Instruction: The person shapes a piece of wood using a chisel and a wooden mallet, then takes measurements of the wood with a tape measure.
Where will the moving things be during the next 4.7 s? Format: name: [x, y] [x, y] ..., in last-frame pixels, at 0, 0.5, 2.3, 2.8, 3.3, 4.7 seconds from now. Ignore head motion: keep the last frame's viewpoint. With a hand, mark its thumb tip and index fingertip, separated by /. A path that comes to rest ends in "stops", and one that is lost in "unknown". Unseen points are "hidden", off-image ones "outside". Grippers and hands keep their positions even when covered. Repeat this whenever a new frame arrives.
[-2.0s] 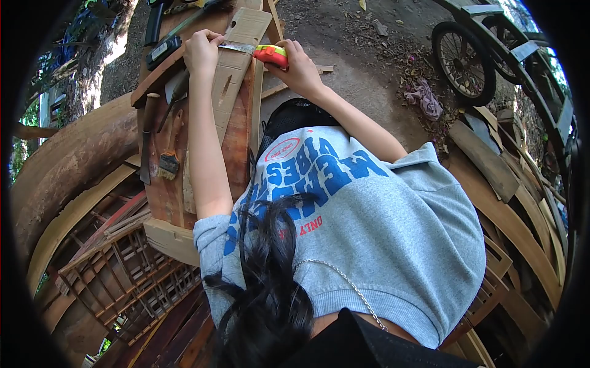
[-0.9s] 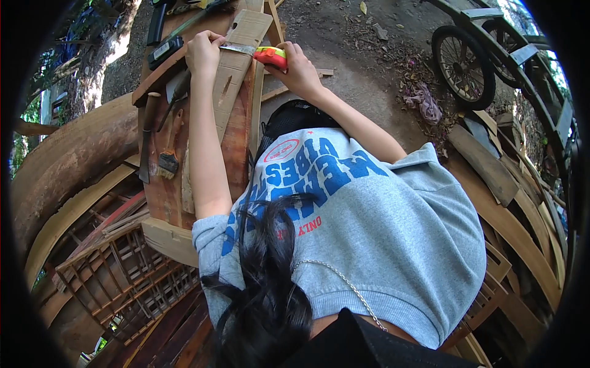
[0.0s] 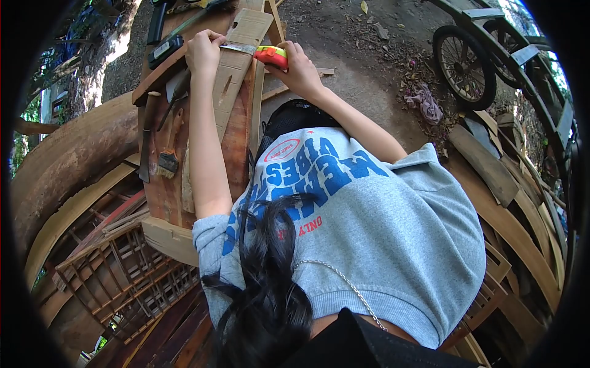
red and yellow tape measure: [271, 57] hidden [272, 55] [272, 55] [272, 55] [207, 14]
pale curved wood pieces with slots: [220, 100] [220, 100] [220, 100] [220, 100] [220, 100] [207, 112]

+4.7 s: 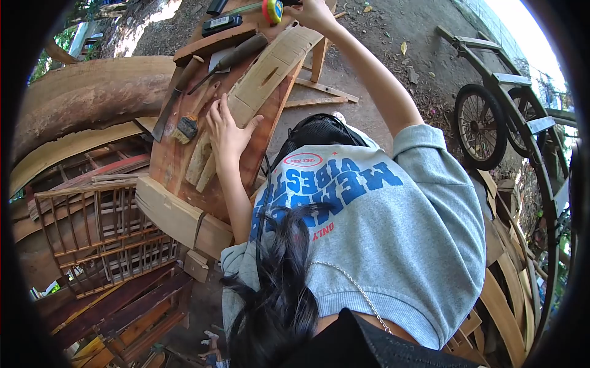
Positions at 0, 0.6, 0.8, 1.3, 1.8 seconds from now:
pale curved wood pieces with slots: [243, 99] [250, 93] [250, 97] [258, 95] [311, 112]
left hand: [262, 117]/[223, 94] [261, 112]/[228, 95] [258, 117]/[227, 98] [257, 124]/[235, 90] [313, 130]/[320, 84]
right hand: [286, 7]/outside [357, 48]/[358, 40] [358, 51]/[358, 41] [307, 81]/[299, 50] [377, 110]/[373, 91]

